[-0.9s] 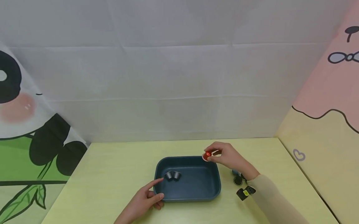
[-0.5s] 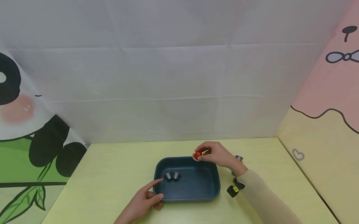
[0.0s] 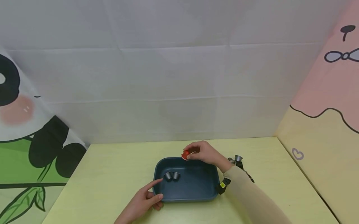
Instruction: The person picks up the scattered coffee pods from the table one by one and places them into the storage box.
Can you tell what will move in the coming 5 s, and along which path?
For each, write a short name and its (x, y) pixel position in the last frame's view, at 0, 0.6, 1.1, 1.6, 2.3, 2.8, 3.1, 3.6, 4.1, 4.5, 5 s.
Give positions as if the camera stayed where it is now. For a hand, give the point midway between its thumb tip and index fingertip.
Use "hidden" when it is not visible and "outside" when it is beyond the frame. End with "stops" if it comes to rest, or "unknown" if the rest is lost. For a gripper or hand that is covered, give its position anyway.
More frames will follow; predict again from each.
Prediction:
red coffee pod: (186, 155) (181, 156) (178, 162) (177, 171) (182, 177) stops
right hand: (180, 154) (176, 154) (173, 160) (172, 169) (171, 171) (171, 166) (174, 160) (185, 152) (204, 150) (217, 153) (230, 160)

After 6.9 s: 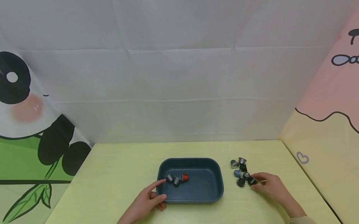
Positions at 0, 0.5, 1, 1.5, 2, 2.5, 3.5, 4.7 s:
dark green coffee pod: (252, 181) (252, 180) (255, 180) (258, 178) (259, 173) (254, 169) (229, 156) (197, 148)
right hand: (245, 182) (245, 181) (248, 181) (251, 178) (252, 173) (247, 168) (223, 156) (192, 148)

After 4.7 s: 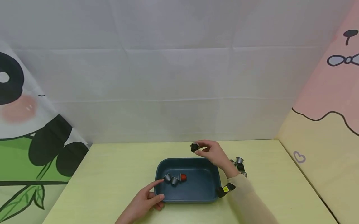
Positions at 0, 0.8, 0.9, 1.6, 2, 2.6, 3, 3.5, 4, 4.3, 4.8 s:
dark green coffee pod: (195, 147) (187, 151) (185, 154) (176, 170) (176, 172) (175, 176) stops
right hand: (190, 148) (183, 151) (181, 154) (171, 170) (171, 172) (171, 171) (170, 167) (176, 153) (191, 145) (201, 145) (215, 150)

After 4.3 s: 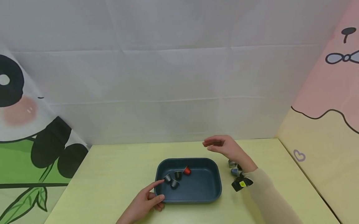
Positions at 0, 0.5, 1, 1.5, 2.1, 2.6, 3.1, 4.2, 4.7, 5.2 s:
gray metallic coffee pod: (244, 175) (244, 175) (244, 175) (244, 175) (243, 176) (244, 177) (247, 177) (250, 172) (243, 169) (233, 164)
right hand: (200, 145) (215, 149) (226, 157) (235, 165) (238, 173) (238, 176) (240, 175) (243, 170) (237, 167) (227, 163)

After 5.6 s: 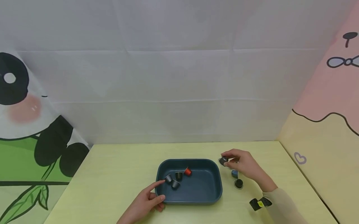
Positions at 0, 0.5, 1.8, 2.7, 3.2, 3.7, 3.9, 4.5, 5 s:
gray metallic coffee pod: (224, 161) (207, 157) (188, 154) (181, 174) (182, 175) (186, 182) stops
right hand: (217, 160) (202, 155) (183, 153) (177, 173) (178, 173) (177, 171) (177, 167) (181, 156) (199, 150)

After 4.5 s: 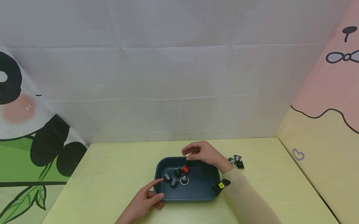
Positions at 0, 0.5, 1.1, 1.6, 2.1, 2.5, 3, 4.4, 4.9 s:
right hand: (180, 155) (197, 148) (219, 156) (231, 166) (232, 175) (232, 181) (232, 181) (236, 174) (233, 174)

